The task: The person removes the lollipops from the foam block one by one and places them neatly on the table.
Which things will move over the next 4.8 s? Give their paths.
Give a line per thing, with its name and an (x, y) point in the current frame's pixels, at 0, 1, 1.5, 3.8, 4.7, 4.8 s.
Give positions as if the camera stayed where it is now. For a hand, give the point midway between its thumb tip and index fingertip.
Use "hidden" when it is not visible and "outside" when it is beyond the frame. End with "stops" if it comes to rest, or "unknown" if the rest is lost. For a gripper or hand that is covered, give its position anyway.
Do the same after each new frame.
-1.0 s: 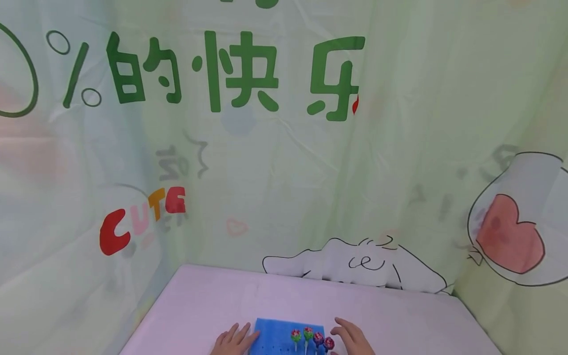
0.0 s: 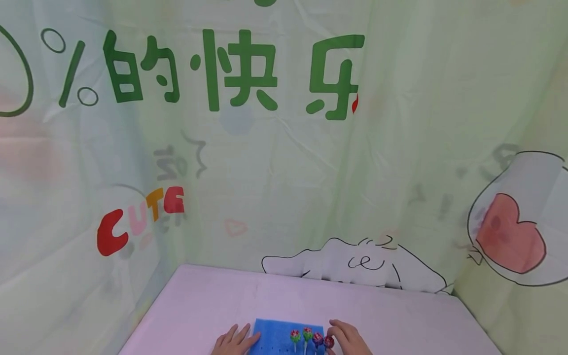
purple lollipop: (329, 342) (331, 346) (336, 350) outside hidden hidden
right hand: (339, 346) (340, 345) (346, 351) outside (346, 338) (343, 337)

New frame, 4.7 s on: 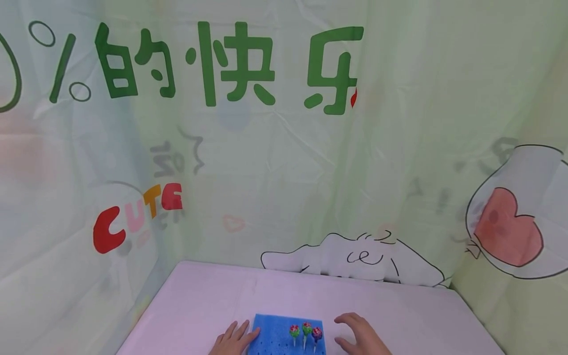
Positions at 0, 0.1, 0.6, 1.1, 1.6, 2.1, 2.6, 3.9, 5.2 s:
purple lollipop: (317, 333) (317, 333) (317, 333) (317, 334) (317, 333) (318, 331) (319, 328) (329, 346) (368, 349)
right hand: (345, 332) (342, 332) (330, 336) (329, 337) (330, 336) (329, 333) (330, 330) (341, 346) (381, 353)

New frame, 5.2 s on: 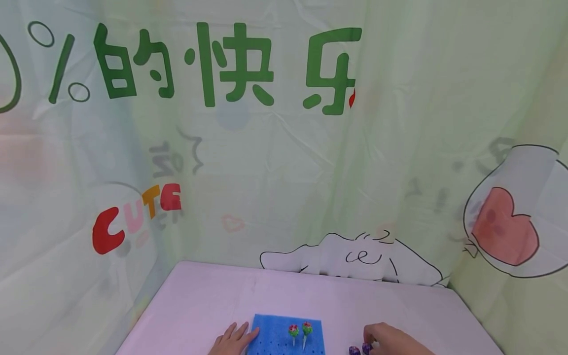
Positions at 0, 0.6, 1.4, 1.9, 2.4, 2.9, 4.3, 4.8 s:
right hand: (380, 352) (378, 353) (368, 334) (347, 316) (328, 323) (318, 328) (318, 326) (320, 321)

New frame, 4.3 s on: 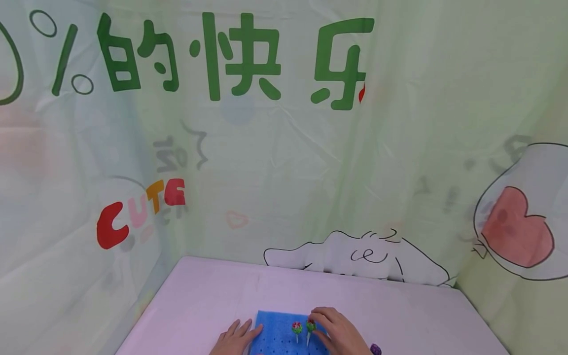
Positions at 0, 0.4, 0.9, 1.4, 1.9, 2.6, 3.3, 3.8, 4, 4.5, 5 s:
green lollipop: (311, 325) (312, 321) (314, 322) (315, 334) (327, 338) (350, 339) (375, 342) (390, 350) (389, 352) (389, 352) (396, 350)
right hand: (323, 325) (325, 320) (326, 324) (328, 335) (339, 337) (360, 338) (384, 340) (399, 351) stops

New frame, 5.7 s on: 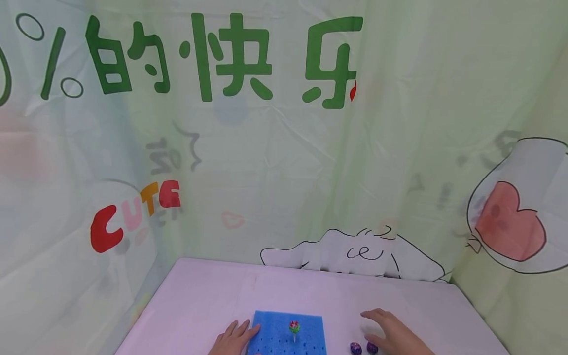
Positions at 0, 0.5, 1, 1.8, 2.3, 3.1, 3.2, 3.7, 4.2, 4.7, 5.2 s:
green lollipop: (295, 327) (295, 327) (295, 327) (295, 327) (295, 328) (296, 324) (296, 323) (298, 321) (294, 342) (304, 342) (328, 344)
right hand: (373, 330) (351, 326) (327, 324) (305, 329) (306, 329) (306, 326) (307, 325) (308, 324) (306, 339) (317, 340) (340, 342)

